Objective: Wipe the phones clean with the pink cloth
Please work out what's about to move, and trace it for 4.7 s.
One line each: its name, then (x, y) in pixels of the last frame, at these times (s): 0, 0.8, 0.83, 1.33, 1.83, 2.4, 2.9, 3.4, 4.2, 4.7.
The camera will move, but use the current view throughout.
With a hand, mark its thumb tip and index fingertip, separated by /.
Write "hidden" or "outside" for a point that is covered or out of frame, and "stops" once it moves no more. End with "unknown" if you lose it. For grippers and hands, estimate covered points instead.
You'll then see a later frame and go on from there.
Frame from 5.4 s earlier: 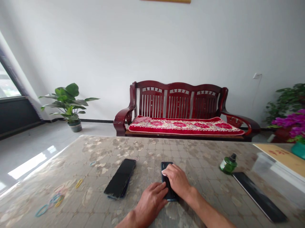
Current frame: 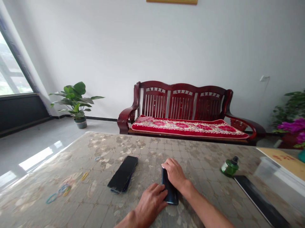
dark teal-backed phone: (169, 185) (169, 181) (169, 181) (169, 179) (169, 179) (171, 182) (172, 182) (163, 178) (186, 189) (269, 205)
small pink cloth: (163, 166) (163, 172) (163, 174) (168, 165) (179, 168) (182, 169) stops
left hand: (167, 204)/(169, 197) (168, 201)/(169, 195) (168, 202)/(169, 195) (167, 199)/(169, 191) (166, 198)/(168, 190) (159, 187)/(164, 176) (167, 183)/(165, 172) (165, 176)/(165, 174) (187, 215)/(185, 192) (157, 192)/(161, 180)
right hand: (166, 166)/(163, 170) (166, 172)/(162, 176) (167, 174)/(163, 178) (171, 166)/(167, 169) (182, 171)/(177, 173) (176, 183)/(172, 173) (169, 173)/(171, 177) (162, 170)/(157, 171) (173, 183)/(179, 164) (249, 192)/(250, 177)

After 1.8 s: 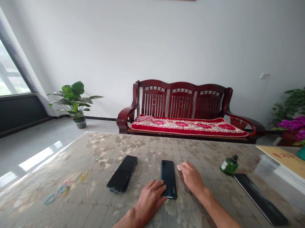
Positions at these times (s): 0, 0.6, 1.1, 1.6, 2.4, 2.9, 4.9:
dark teal-backed phone: (169, 179) (170, 181) (170, 181) (161, 177) (183, 186) (264, 201) (266, 201)
left hand: (166, 198)/(168, 189) (159, 186)/(164, 176) (167, 182)/(165, 172) (164, 175)/(164, 173) (186, 215)/(185, 191) (157, 192)/(161, 180) (158, 192)/(163, 189)
right hand: (182, 170)/(177, 173) (176, 183)/(172, 173) (169, 173)/(170, 177) (162, 170)/(156, 170) (173, 183)/(178, 164) (249, 191)/(250, 176) (230, 172)/(236, 162)

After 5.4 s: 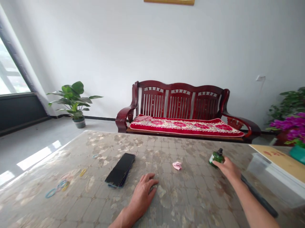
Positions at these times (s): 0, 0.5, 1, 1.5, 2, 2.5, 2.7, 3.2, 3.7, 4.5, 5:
small pink cloth: (177, 165) (177, 165) (175, 165) (181, 162) (183, 161) (181, 162) (181, 162) (177, 164) (166, 172) (163, 168) (161, 167)
black phone: (121, 168) (121, 168) (123, 167) (125, 166) (144, 170) (156, 171) (161, 173) (162, 176) stops
left hand: (153, 189)/(159, 184) (149, 186)/(157, 181) (127, 172)/(124, 158) (126, 169)/(123, 158) (145, 174)/(143, 160) (161, 176)/(157, 166) (165, 176)/(161, 164) (156, 195)/(161, 181) (158, 192)/(163, 190) stops
right hand: (213, 160)/(219, 157) (190, 166)/(192, 158) (176, 165)/(172, 163) (181, 161)/(177, 160) (183, 160)/(179, 159) (183, 162)/(178, 158) (182, 165)/(178, 158) (179, 166)/(175, 161) (169, 173)/(163, 174) (166, 170)/(162, 170) (163, 167)/(158, 167)

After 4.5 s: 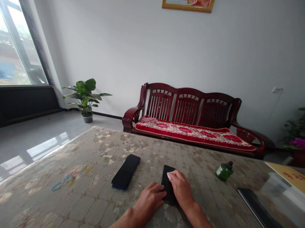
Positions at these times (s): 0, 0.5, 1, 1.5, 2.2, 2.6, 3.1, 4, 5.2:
small pink cloth: (170, 176) (167, 174) (166, 174) (167, 173) (164, 172) (162, 167) (168, 167) (170, 173) (168, 172)
right hand: (172, 178)/(167, 177) (169, 174)/(164, 174) (168, 175)/(164, 174) (169, 175)/(164, 175) (166, 174)/(162, 177) (165, 167)/(162, 172) (170, 168)/(166, 169) (175, 176)/(167, 175) (169, 175)/(165, 175)

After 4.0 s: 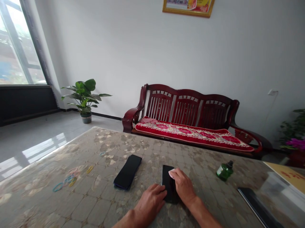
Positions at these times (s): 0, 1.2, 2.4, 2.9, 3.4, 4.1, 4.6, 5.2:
small pink cloth: (171, 173) (169, 172) (164, 166) (167, 166) (170, 174) (164, 167) (169, 166) (172, 182)
left hand: (163, 201)/(167, 200) (162, 200)/(168, 198) (162, 196)/(167, 194) (164, 196)/(167, 192) (163, 198)/(167, 191) (162, 198)/(167, 192) (163, 197)/(167, 192) (161, 198)/(166, 194)
right hand: (176, 176)/(168, 174) (170, 174)/(166, 174) (166, 167)/(162, 169) (170, 167)/(166, 169) (172, 175)/(167, 175) (166, 167)/(163, 171) (171, 167)/(168, 169) (174, 184)/(169, 184)

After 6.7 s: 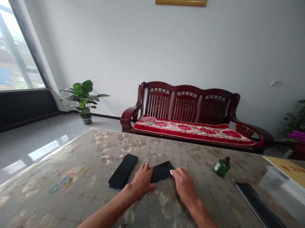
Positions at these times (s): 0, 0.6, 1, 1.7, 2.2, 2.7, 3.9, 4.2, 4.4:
small pink cloth: (172, 172) (170, 166) (167, 172) (163, 167) (161, 171) (159, 165) (167, 168) (169, 163) (168, 166)
black phone: (160, 172) (162, 176) (165, 178) stops
left hand: (154, 185)/(153, 172) (155, 192)/(159, 182) (158, 195)/(162, 193) (160, 191)/(163, 193) (161, 191)/(162, 195) (161, 191)/(163, 194) (162, 191)/(160, 195) stops
right hand: (175, 173)/(171, 174) (171, 168)/(168, 170) (170, 173)/(165, 174) (166, 169)/(162, 170) (164, 171)/(160, 173) (162, 166)/(158, 168) (170, 169)/(166, 172) (171, 164)/(167, 166) (171, 168)/(167, 170)

